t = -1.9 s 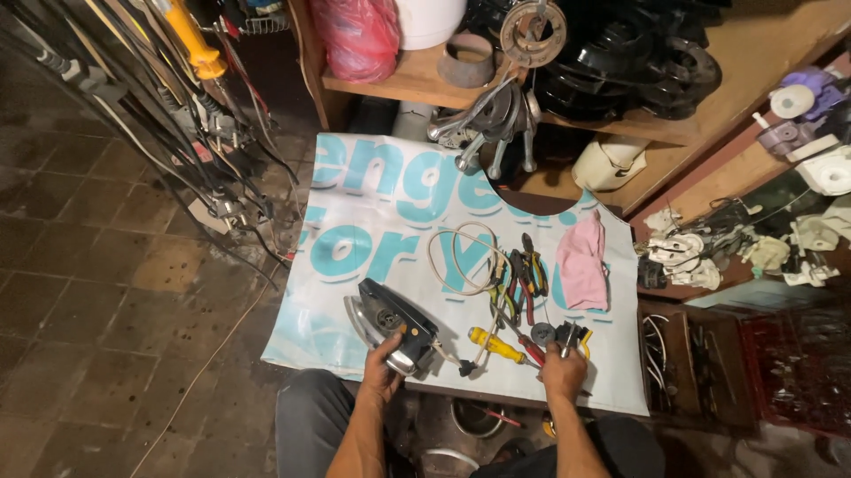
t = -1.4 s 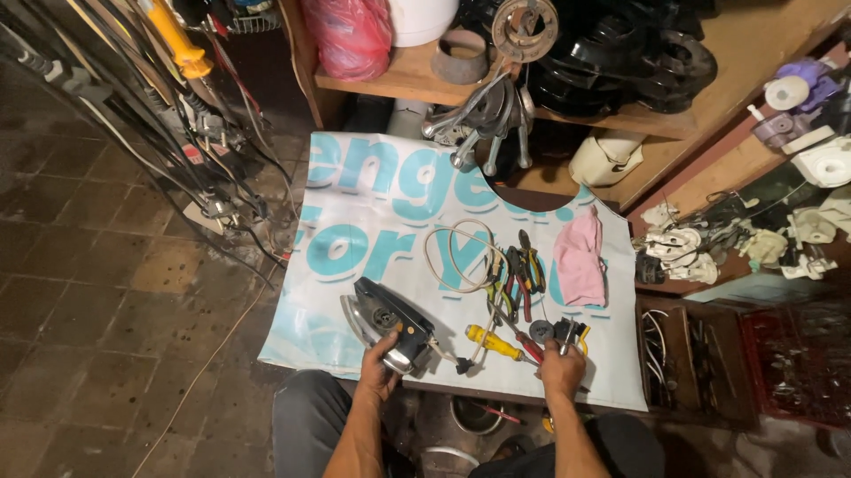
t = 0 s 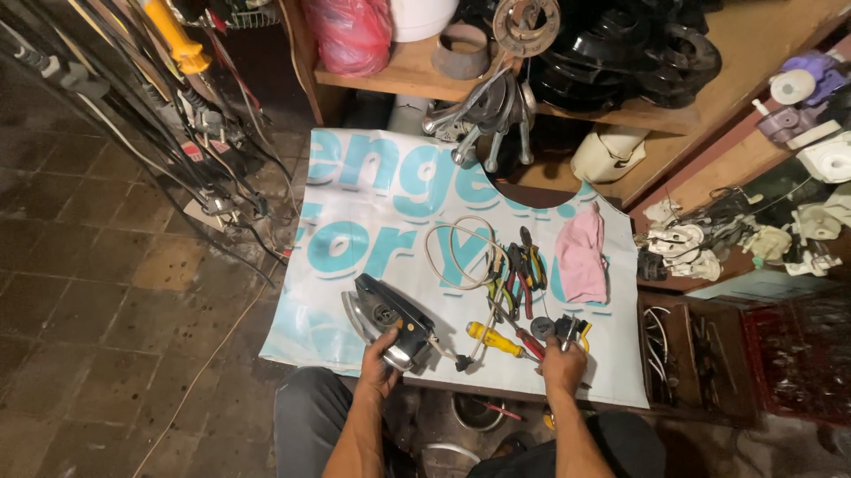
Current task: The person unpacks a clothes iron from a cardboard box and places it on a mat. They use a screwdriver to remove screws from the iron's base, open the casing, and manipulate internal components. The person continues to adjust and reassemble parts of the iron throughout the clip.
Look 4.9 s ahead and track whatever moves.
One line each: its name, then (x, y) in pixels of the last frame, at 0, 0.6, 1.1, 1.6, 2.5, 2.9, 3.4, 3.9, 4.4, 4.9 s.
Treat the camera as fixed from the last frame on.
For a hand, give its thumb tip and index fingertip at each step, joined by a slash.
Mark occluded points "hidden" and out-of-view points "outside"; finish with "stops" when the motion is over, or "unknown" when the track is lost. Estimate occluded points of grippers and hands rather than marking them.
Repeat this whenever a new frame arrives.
black and silver clothes iron: (390, 324) (390, 322) (390, 324) (389, 325) (389, 324) (389, 324) (392, 324) (395, 327) (406, 333) (395, 331)
small red-handled screwdriver: (566, 344) (568, 343) (566, 343) (565, 345) (565, 345) (566, 344) (568, 343) (569, 342) (544, 334) (552, 335)
left hand: (392, 333)/(404, 326) (392, 333)/(405, 327) (392, 333)/(405, 327) (390, 335)/(401, 329) (391, 334)/(403, 331) (391, 334)/(404, 330) (393, 336)/(404, 329) (394, 345)/(400, 338) (408, 360)/(409, 333) (394, 348)/(404, 344)

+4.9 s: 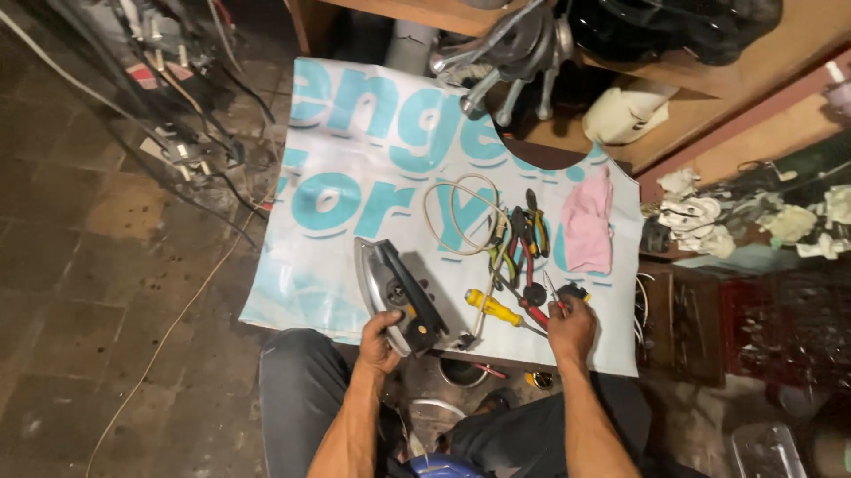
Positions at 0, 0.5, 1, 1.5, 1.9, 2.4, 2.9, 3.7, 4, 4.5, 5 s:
long red-handled screwdriver: (540, 319) (540, 319) (540, 319) (540, 319) (550, 332) (541, 315) (506, 360) (458, 323) (451, 350) (456, 351) (456, 320)
left hand: (395, 315)/(406, 311) (389, 309)/(403, 303) (385, 295)/(404, 294) (372, 284)/(409, 283) (360, 282)/(406, 279) (355, 279)/(406, 277) (367, 284)/(410, 274) (379, 288)/(421, 282) (376, 298)/(416, 279) stops
right hand: (552, 304)/(560, 298) (532, 298)/(542, 284) (440, 350)/(448, 329) (448, 311)/(450, 304) (526, 307)/(530, 294) (531, 307)/(532, 290) (493, 341)/(493, 309) (429, 323)/(429, 325) (433, 354)/(422, 341) (437, 345)/(429, 339) (437, 316)/(439, 309)

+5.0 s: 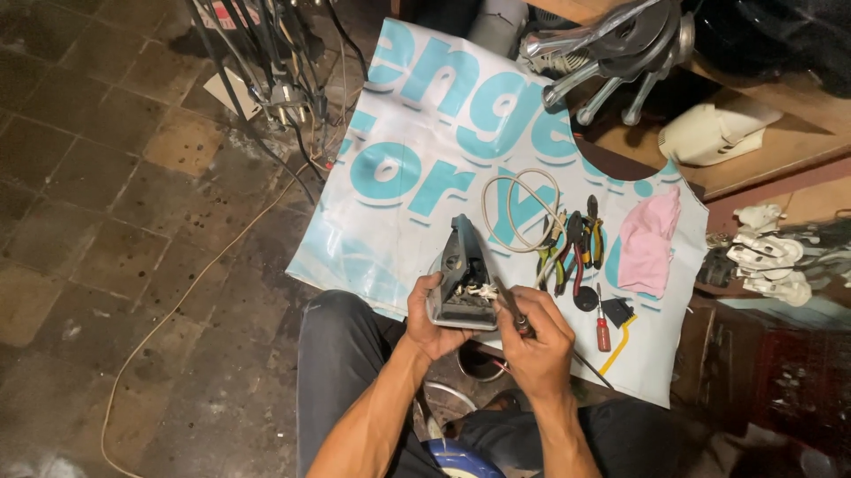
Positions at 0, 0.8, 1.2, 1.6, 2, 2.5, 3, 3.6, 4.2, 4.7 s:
black and silver clothes iron: (464, 278) (457, 266) (460, 267) (461, 267) (464, 270) (468, 274) (470, 273) (470, 257) stops
long red-handled screwdriver: (517, 316) (506, 344) (508, 337) (512, 340) (510, 335) (519, 343) (520, 331) (520, 289) (518, 290) (573, 337)
left hand: (437, 276)/(476, 270) (431, 266)/(470, 258) (435, 267)/(471, 263) (437, 269)/(473, 263) (444, 274)/(478, 271) (454, 282)/(479, 280) (453, 272)/(476, 276) (423, 230)/(485, 249) (429, 234)/(486, 249) (432, 234)/(485, 249)
right hand: (500, 308)/(503, 301) (503, 362)/(505, 334) (507, 354)/(508, 332) (511, 353)/(509, 332) (515, 346)/(506, 334) (517, 356)/(514, 339) (518, 344)/(523, 321) (529, 305)/(532, 296) (520, 294)/(530, 290) (511, 309)/(526, 297)

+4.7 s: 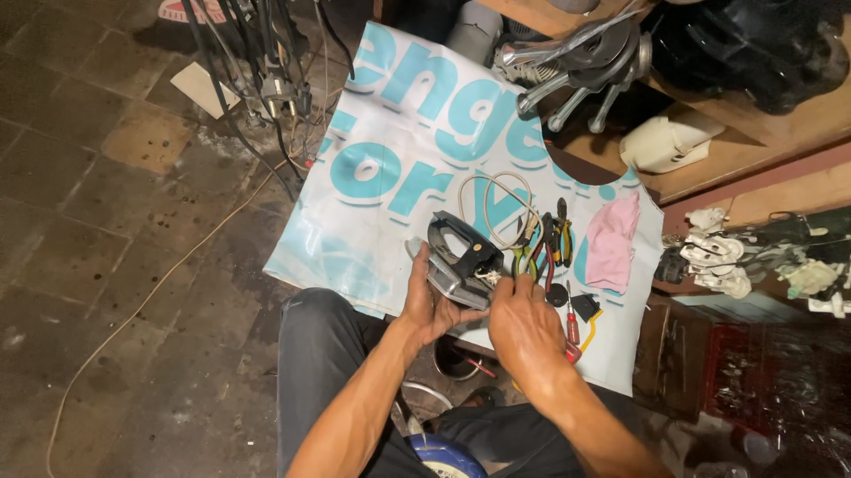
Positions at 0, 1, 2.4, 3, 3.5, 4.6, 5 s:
long red-handled screwdriver: (553, 335) (544, 302) (552, 315) (552, 309) (571, 318) (555, 289) (548, 280)
right hand: (495, 309)/(509, 297) (481, 303)/(500, 271) (481, 305)/(498, 288) (479, 301)/(494, 278) (505, 292)/(505, 279) (496, 283)/(485, 273) (482, 275)/(492, 255)

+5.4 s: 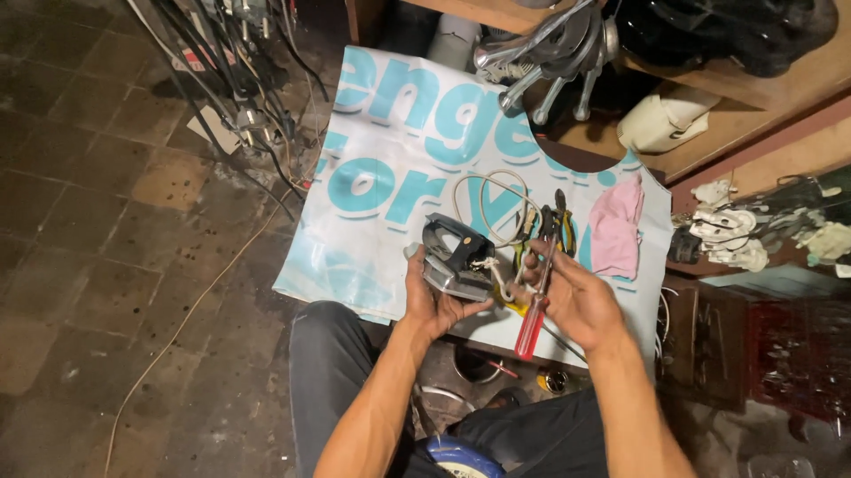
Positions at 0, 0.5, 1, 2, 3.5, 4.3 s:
long red-handled screwdriver: (537, 308) (526, 310) (521, 297) (567, 307) (582, 289) hidden
right hand: (545, 263)/(526, 244) (517, 313)/(511, 301) (517, 303)/(509, 294) (504, 293)/(511, 280) (488, 276)/(487, 263) (493, 266)/(494, 258)

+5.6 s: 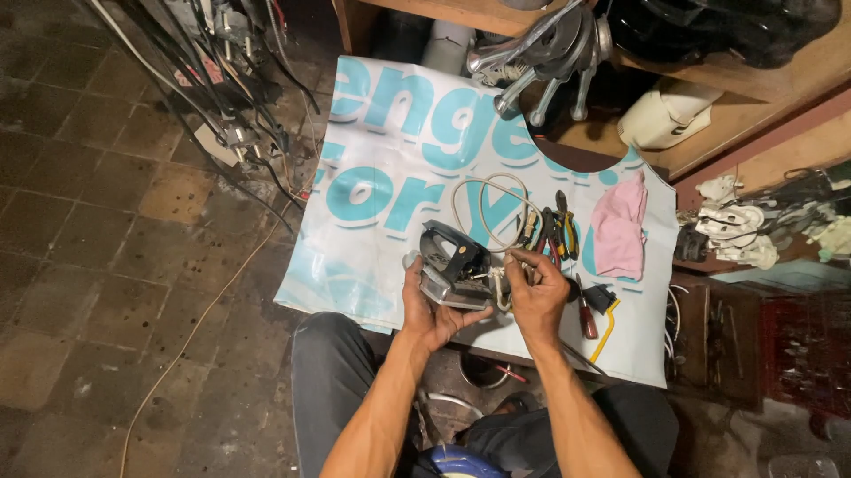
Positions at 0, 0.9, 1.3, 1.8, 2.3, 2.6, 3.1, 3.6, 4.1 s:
black and silver clothes iron: (453, 266) (440, 263) (438, 257) (438, 265) (440, 266) (443, 265) (444, 270) stops
long red-handled screwdriver: (558, 340) (558, 340) (548, 342) (512, 331) (493, 317) (492, 310) (513, 334) (538, 356) (533, 344)
left hand: (415, 249)/(462, 258) (401, 247)/(450, 248) (401, 251)/(449, 246) (407, 262)/(451, 257) (413, 264)/(456, 260) (416, 265)/(457, 261) (419, 269)/(460, 268) (422, 272)/(458, 268) (420, 261)/(458, 270)
right hand: (508, 261)/(511, 253) (512, 263)/(521, 253) (529, 335)/(541, 292) (505, 350)/(498, 323) (502, 335)/(496, 319) (508, 337)/(497, 306) (513, 342)/(508, 317) (506, 327)/(502, 316) (474, 318)/(498, 307)

